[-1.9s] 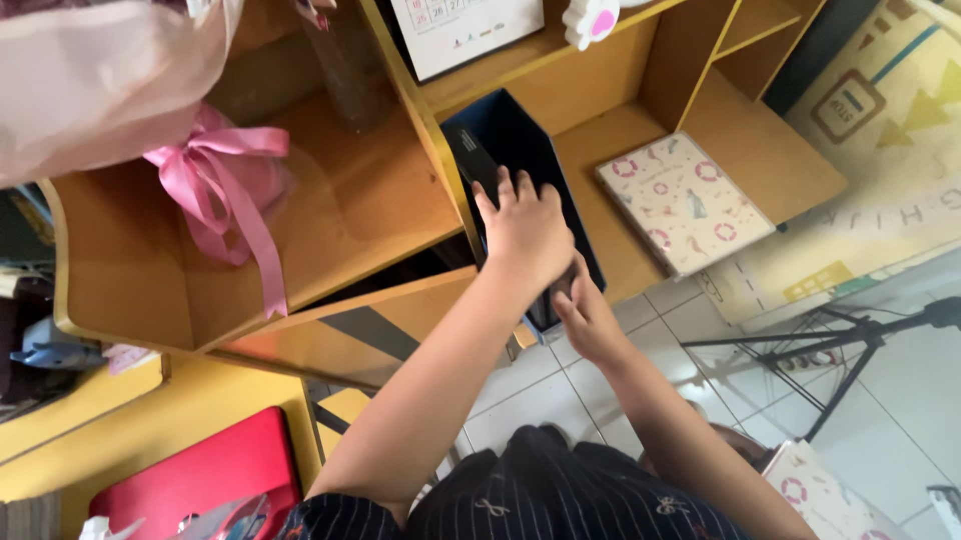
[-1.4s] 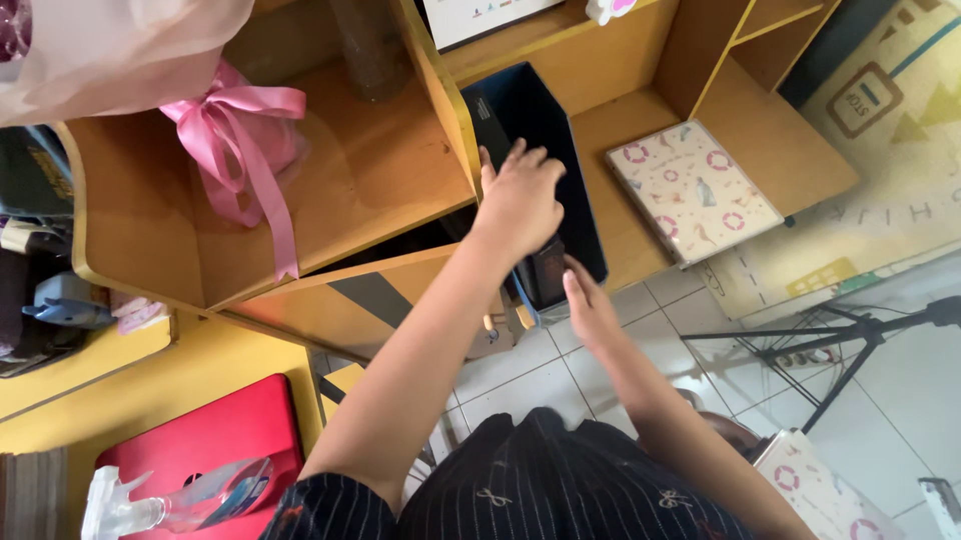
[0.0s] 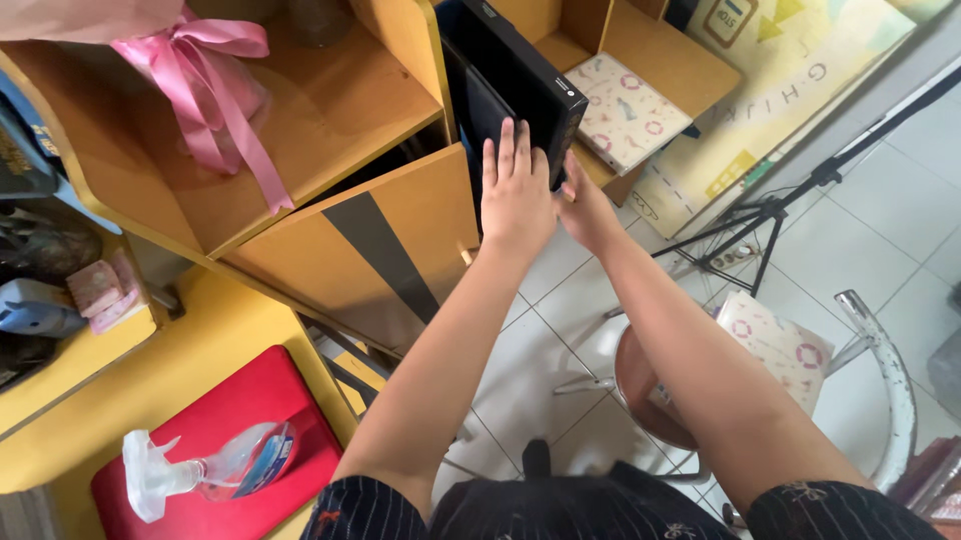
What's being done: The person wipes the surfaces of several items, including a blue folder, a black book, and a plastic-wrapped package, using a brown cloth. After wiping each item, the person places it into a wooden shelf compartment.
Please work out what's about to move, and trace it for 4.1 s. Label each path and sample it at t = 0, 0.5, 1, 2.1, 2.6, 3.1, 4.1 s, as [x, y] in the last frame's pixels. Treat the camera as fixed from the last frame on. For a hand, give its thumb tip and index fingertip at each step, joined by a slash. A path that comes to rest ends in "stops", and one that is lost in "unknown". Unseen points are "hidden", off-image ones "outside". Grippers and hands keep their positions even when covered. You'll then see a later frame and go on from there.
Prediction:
black book: [526, 78] [545, 102] [551, 88] [520, 43] [500, 63] [491, 59] [528, 13]
blue file holder: [468, 112] [486, 136] [481, 118] [498, 107] [510, 107] [513, 102] [461, 116]
left hand: [554, 199]/[532, 152] [547, 235]/[526, 190] [533, 217]/[518, 186] [510, 201]/[507, 213] [523, 202]/[506, 206] [535, 181]/[522, 185] [510, 170]/[514, 171]
right hand: [549, 198]/[569, 149] [552, 213]/[576, 167] [553, 153]/[583, 126] [534, 128]/[548, 107] [531, 141]/[545, 97] [547, 126]/[546, 78] [550, 46]/[578, 10]

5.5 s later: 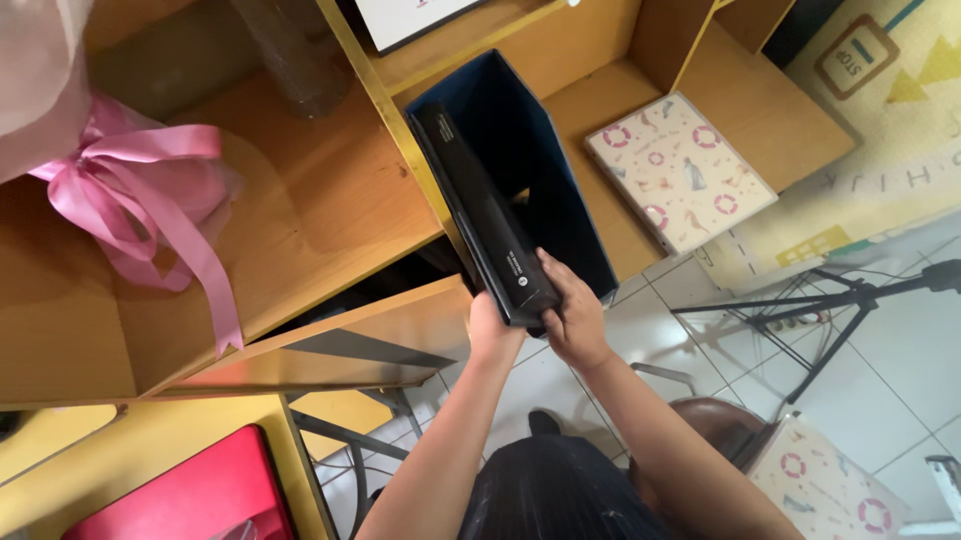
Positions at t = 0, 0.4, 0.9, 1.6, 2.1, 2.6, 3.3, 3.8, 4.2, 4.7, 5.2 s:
black book: [480, 210] [477, 217] [484, 206] [475, 190] [469, 192] [459, 235] [459, 235] hidden hidden hidden hidden
blue file holder: [529, 180] [510, 190] [507, 174] [488, 171] [493, 188] outside stops
left hand: [528, 298]/[525, 295] [519, 305]/[515, 288] [556, 300]/[480, 271] [534, 289]/[488, 282] [529, 313]/[487, 305] [553, 402]/[522, 355] outside outside outside outside outside
right hand: [542, 309]/[547, 266] [592, 288]/[618, 244] [585, 254]/[579, 242] [561, 256]/[555, 246] [561, 264]/[569, 238] [584, 355]/[589, 326] outside outside outside outside outside

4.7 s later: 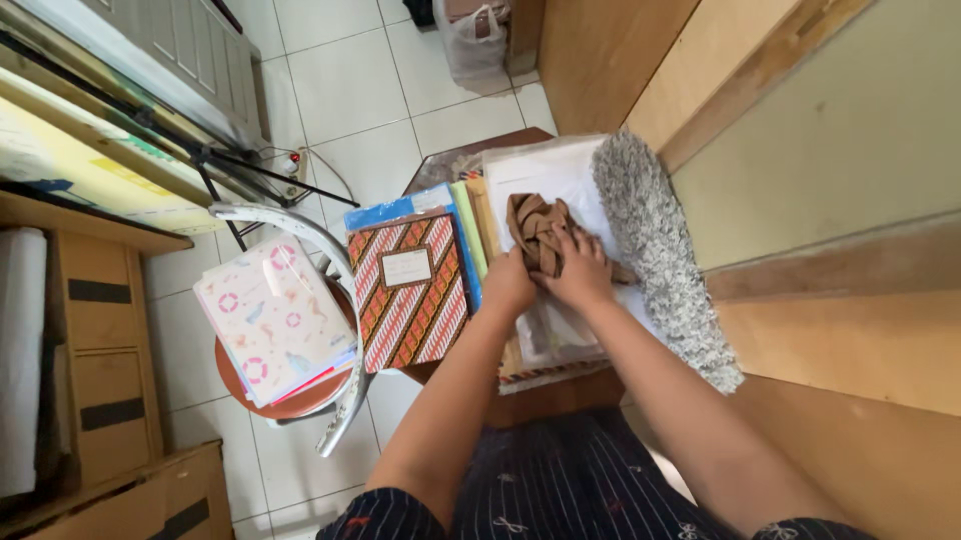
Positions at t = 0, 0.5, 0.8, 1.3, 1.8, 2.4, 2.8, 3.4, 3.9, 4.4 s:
brown cloth: [544, 229] [585, 233] [601, 242] [608, 247] [567, 257] [432, 285] [401, 253] [427, 301] [439, 294] [440, 294]
plastic package with disc and papers: [559, 255] [565, 254] [567, 251] [578, 248] [459, 278] [432, 273] stops
left hand: [527, 277]/[515, 255] [529, 265]/[503, 252] [548, 268]/[503, 257] [568, 259]/[554, 253] [415, 285]/[412, 281] [433, 326]/[382, 284] [434, 335]/[383, 286] [424, 349]/[385, 279] stops
right hand: [532, 277]/[556, 223] [613, 257]/[613, 221] [631, 266]/[631, 228] [633, 270]/[636, 233] [592, 280]/[587, 240] [459, 321]/[443, 280] [415, 285]/[399, 253] [453, 338]/[429, 307] [460, 334]/[442, 299] [462, 332]/[443, 298]

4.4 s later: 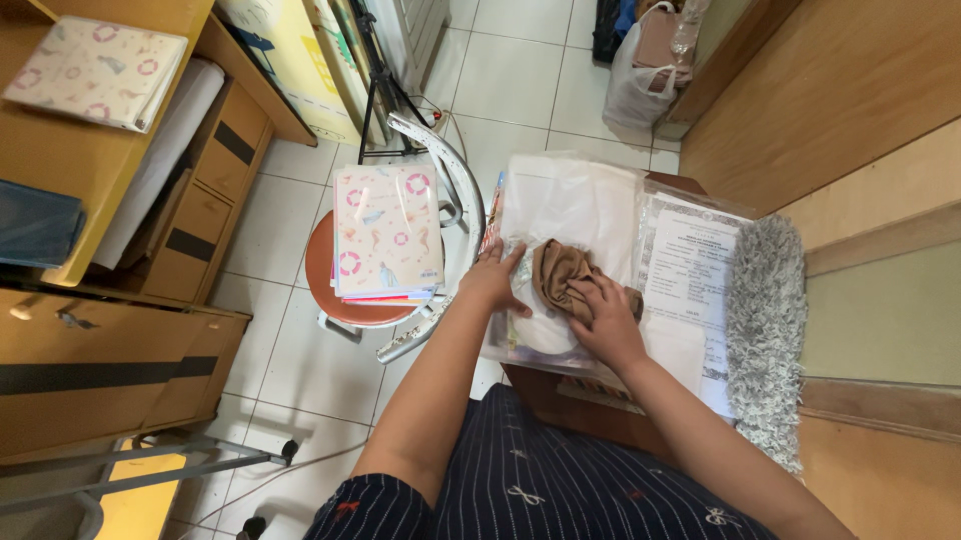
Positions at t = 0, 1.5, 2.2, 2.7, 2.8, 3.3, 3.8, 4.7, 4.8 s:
brown cloth: [565, 279] [680, 276] [665, 300] [665, 302] [665, 303] [666, 303] [646, 277] [594, 251] [645, 254]
left hand: [525, 321]/[523, 241] [534, 309]/[517, 245] [542, 309]/[476, 278] [539, 309]/[504, 307] [538, 308]/[503, 303] [551, 317]/[488, 280] [549, 313]/[489, 283] [555, 314]/[521, 307] [557, 314]/[536, 310]
right hand: [572, 321]/[573, 283] [681, 305]/[694, 281] [641, 345]/[668, 306] [641, 349]/[668, 309] [641, 349]/[670, 310] [641, 347]/[668, 307] [640, 312]/[654, 282] [605, 291]/[604, 267] [642, 280]/[648, 256]

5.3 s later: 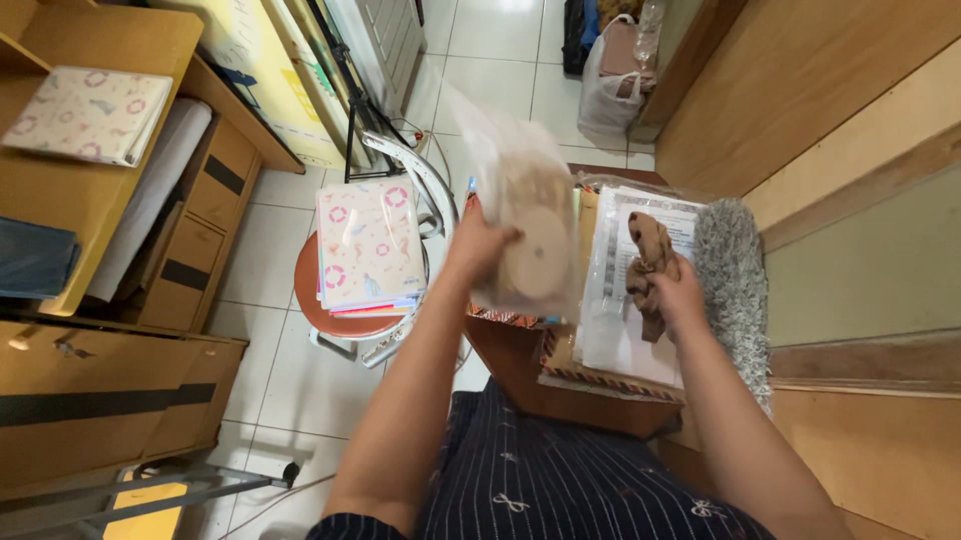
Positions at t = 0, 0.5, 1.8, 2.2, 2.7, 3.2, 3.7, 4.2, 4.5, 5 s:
brown cloth: [650, 270] [660, 260] [670, 244] [659, 257] stops
plastic package with disc and papers: [522, 210] [519, 252] [542, 261] [532, 261] [505, 279] [276, 348] [116, 403] outside outside outside
left hand: [519, 232]/[498, 207] [545, 293]/[535, 288] [507, 312]/[470, 242] [493, 314]/[437, 276] [495, 300]/[460, 294] [273, 377]/[296, 370] [56, 403]/[78, 391] outside outside outside
right hand: [649, 274]/[665, 252] [654, 270]/[677, 244] [640, 276]/[661, 247] [562, 296]/[563, 288] [530, 322]/[523, 294] [365, 399]/[346, 374] [156, 394]/[159, 353] outside outside outside

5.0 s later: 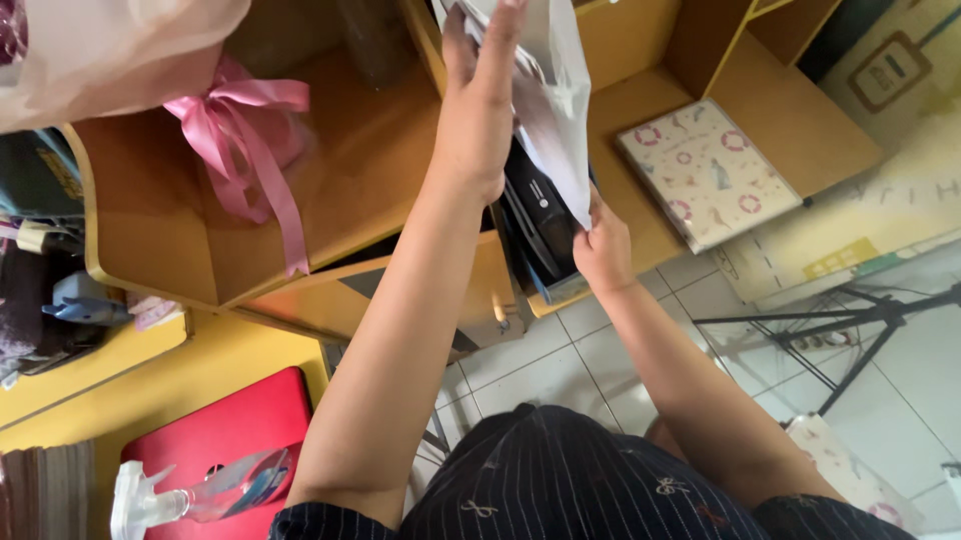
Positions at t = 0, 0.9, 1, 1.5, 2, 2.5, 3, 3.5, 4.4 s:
plastic package with disc and papers: [541, 98] [537, 127] [552, 139] [525, 123] [512, 138] [549, 201] hidden hidden hidden
left hand: [517, 26]/[463, 4] [551, 159]/[534, 157] [555, 162]/[537, 156] [569, 160]/[560, 135] [586, 226]/[567, 203] [721, 475]/[724, 440] outside outside outside
right hand: [584, 218]/[582, 176] [581, 245]/[579, 215] [585, 250]/[576, 228] [575, 251]/[568, 222] [620, 291]/[621, 267] [749, 480]/[753, 454] outside outside outside

